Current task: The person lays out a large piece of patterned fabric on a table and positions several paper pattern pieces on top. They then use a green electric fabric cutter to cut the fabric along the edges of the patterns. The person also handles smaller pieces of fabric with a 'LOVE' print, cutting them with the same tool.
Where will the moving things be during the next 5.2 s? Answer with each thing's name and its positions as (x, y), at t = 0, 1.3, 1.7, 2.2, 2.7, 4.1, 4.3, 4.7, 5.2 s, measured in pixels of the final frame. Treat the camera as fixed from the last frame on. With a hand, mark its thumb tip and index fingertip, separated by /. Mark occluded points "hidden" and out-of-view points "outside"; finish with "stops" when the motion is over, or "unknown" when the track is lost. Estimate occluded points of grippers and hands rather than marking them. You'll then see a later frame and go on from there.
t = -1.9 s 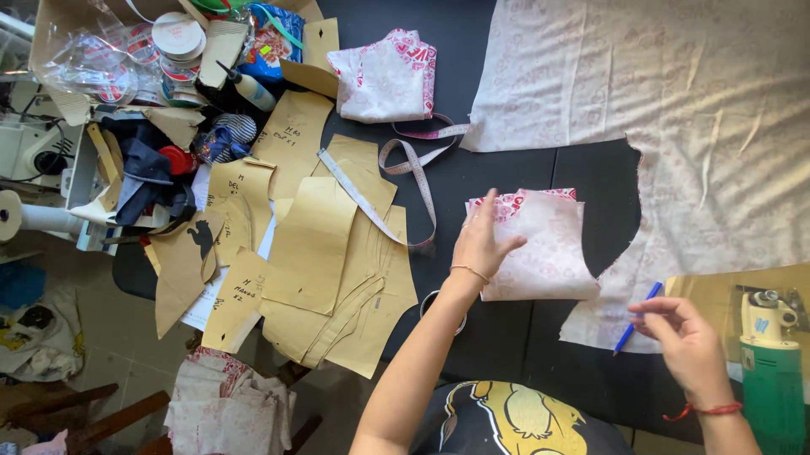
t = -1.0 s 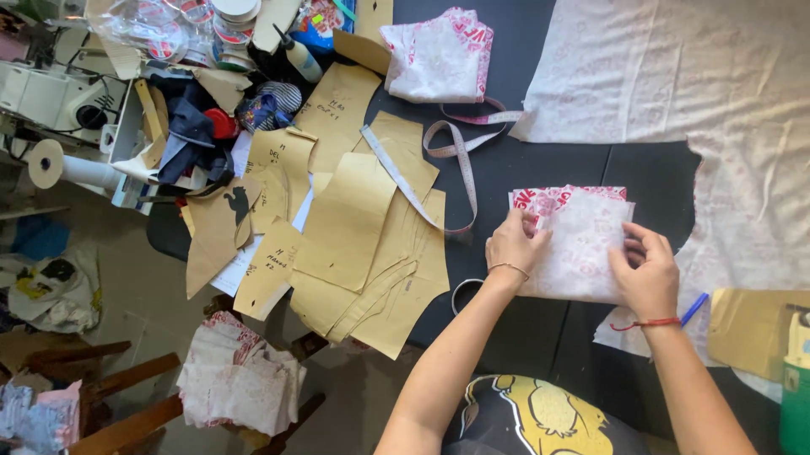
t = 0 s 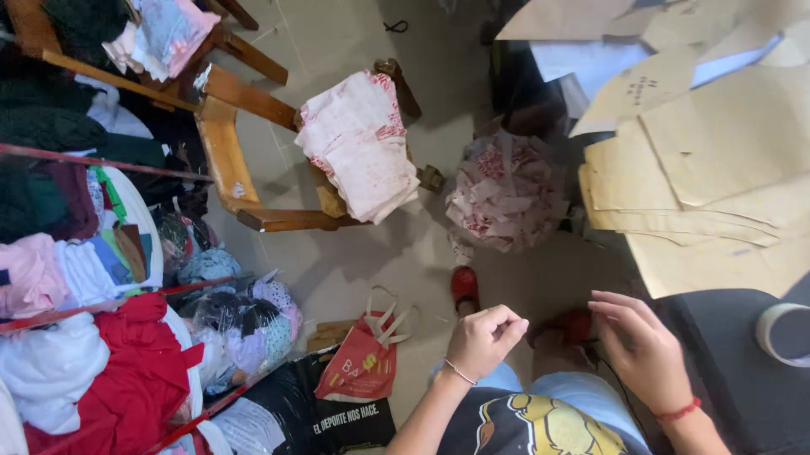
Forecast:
long LOVE-print fabric scrap: hidden (480, 155) (484, 146) (408, 172) (628, 373) outside outside outside outside
left hand: (523, 323)/(515, 331) (424, 284)/(427, 291) (425, 280)/(426, 287) (433, 235)/(434, 195) (608, 363)/(630, 360) outside outside (789, 398)/(773, 390) (779, 394)/(772, 389)
right hand: (606, 325)/(594, 311) (477, 170)/(492, 165) (491, 147)/(492, 148) (453, 219)/(449, 225) (691, 360)/(654, 311) unknown

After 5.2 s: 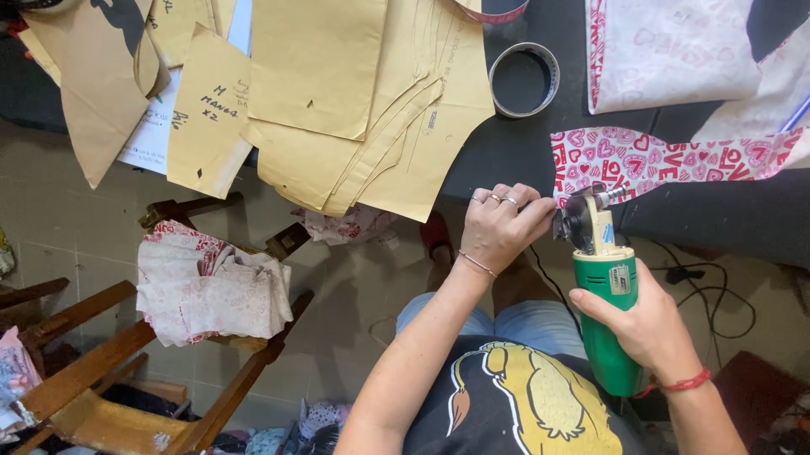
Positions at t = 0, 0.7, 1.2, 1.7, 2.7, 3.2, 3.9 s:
long LOVE-print fabric scrap: (664, 161) (662, 161) (618, 175) (618, 175) (683, 177) stops
green electric fabric cutter: (605, 297) (608, 273) (601, 235) (631, 294) (633, 315) (640, 305) (641, 277)
left hand: (556, 203)/(549, 204) (553, 205)/(542, 210) (547, 212)/(543, 216) (358, 253)/(356, 253) (570, 202)/(559, 206) (562, 222)/(579, 216) (556, 225)/(577, 219)
right hand: (577, 295)/(601, 278) (576, 268)/(595, 254) (569, 231)/(588, 215) (605, 310)/(617, 275) (606, 314)/(625, 297) (609, 298)/(624, 277) (609, 275)/(625, 259)

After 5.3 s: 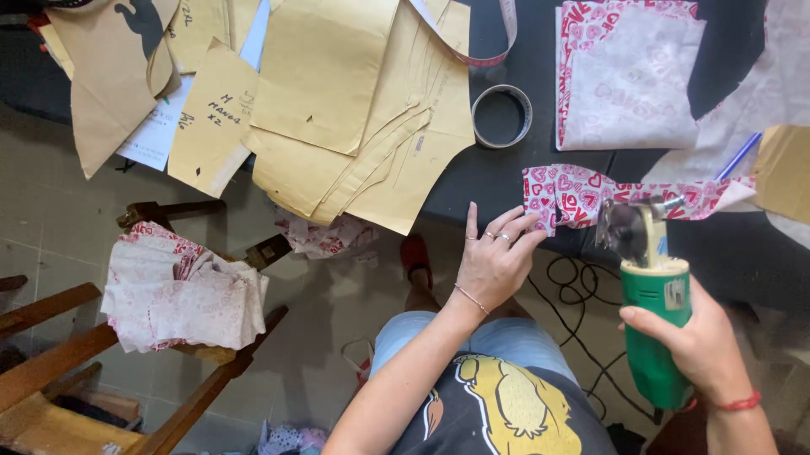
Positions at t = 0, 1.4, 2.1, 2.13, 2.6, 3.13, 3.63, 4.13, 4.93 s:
long LOVE-print fabric scrap: (645, 198) (656, 198) (658, 198) (658, 197) (682, 198) (682, 198) (664, 196) (513, 273) hidden
green electric fabric cutter: (654, 310) (627, 303) (625, 275) (624, 274) (622, 249) (682, 296) outside outside hidden
small LOVE-print fabric rectangle: hidden hidden hidden hidden (571, 195) (581, 217) (649, 212) (649, 212) (553, 221)
left hand: (529, 242)/(547, 236) (556, 234)/(569, 230) (556, 235)/(566, 233) (556, 235)/(566, 233) (552, 234)/(566, 232) (556, 236)/(572, 233) (614, 189)/(614, 184) (475, 301)/(465, 310) (350, 268)/(344, 249)
right hand: (624, 312)/(641, 285) (596, 298)/(613, 288) (594, 270)/(602, 248) (594, 268)/(602, 247) (591, 244)/(602, 232) (640, 302)/(665, 258) (802, 261)/outside (767, 210)/(782, 201) (570, 201)/(573, 190)

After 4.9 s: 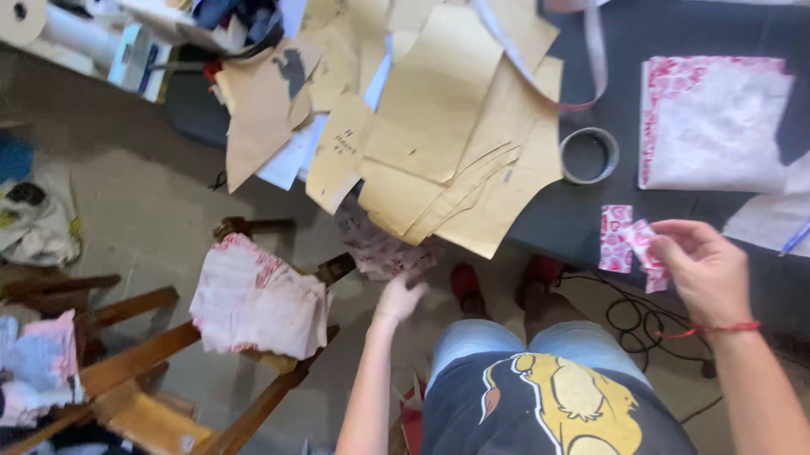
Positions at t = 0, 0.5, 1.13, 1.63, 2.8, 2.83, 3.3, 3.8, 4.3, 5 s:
folded stack of cut LOVE-print fabric: (714, 124) (714, 124) (719, 125) (762, 106) (685, 158) (651, 180) (199, 339) (198, 298) hidden hidden
small LOVE-print fabric rectangle: (615, 238) (630, 239) (646, 242) outside hidden hidden hidden hidden hidden hidden
small LOVE-print fabric rectangle: (648, 253) (681, 223) (755, 200) outside hidden hidden hidden hidden hidden hidden
left hand: (425, 287)/(418, 271) (567, 283)/(577, 277) (679, 115)/(663, 83) (765, 148)/(759, 135) (644, 180)/(630, 151) (614, 194)/(603, 165) (209, 350)/(205, 345) (281, 271)/(285, 270) (526, 373)/(506, 389) outside/(797, 272)
right hand: (653, 240)/(656, 230) (642, 236)/(654, 212) (657, 233)/(660, 228) outside unknown

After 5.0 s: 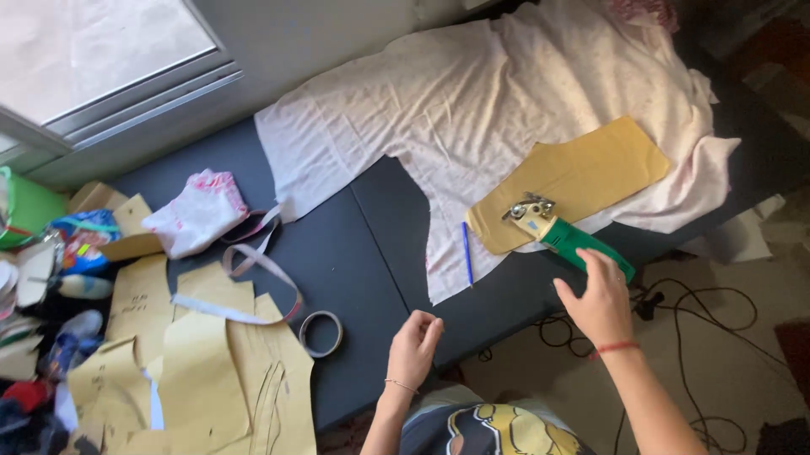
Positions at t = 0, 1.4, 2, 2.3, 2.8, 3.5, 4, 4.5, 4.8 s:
green electric fabric cutter: (570, 240) (772, 122) (778, 109) stops
large LOVE-print fabric sheet: (519, 107) (553, 90) (555, 84) (550, 87) (548, 106) (512, 115) (490, 121) (490, 113) (490, 113)
long brown paper leg pattern: (570, 181) (570, 181) (570, 181) (570, 181) (570, 181) (567, 182) (553, 201) (550, 177) (545, 179)
left hand: (438, 322)/(437, 334) (455, 272)/(446, 287) (443, 282)/(436, 296) (446, 284)/(437, 298) (453, 279)/(447, 296) (400, 157)/(383, 167) (397, 152)/(387, 145) (459, 229)/(456, 230) (452, 232)/(445, 211)
right hand: (558, 284)/(577, 256) (758, 141)/(779, 131) (760, 133)/(762, 134) (803, 156)/(800, 149) (785, 186)/(778, 176) (634, 158)/(638, 149) (621, 176)/(629, 173) (613, 166)/(616, 156) (606, 167)/(611, 150)

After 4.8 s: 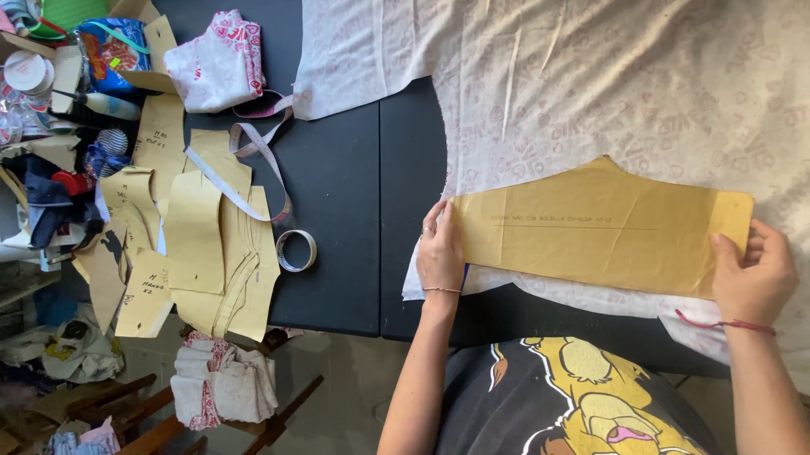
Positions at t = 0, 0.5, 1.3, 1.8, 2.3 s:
large LOVE-print fabric sheet: (595, 95) (595, 95) (678, 101) (714, 104) (778, 89)
long brown paper leg pattern: (601, 230) (605, 231) (696, 240) stops
blue pen: (463, 276) (456, 277) (408, 260) stops
left hand: (447, 232)/(450, 205) (458, 289)/(447, 286) (480, 266)/(483, 255) (768, 381)/outside outside
right hand: (718, 238)/(748, 222) (723, 235)/(757, 221) outside outside outside

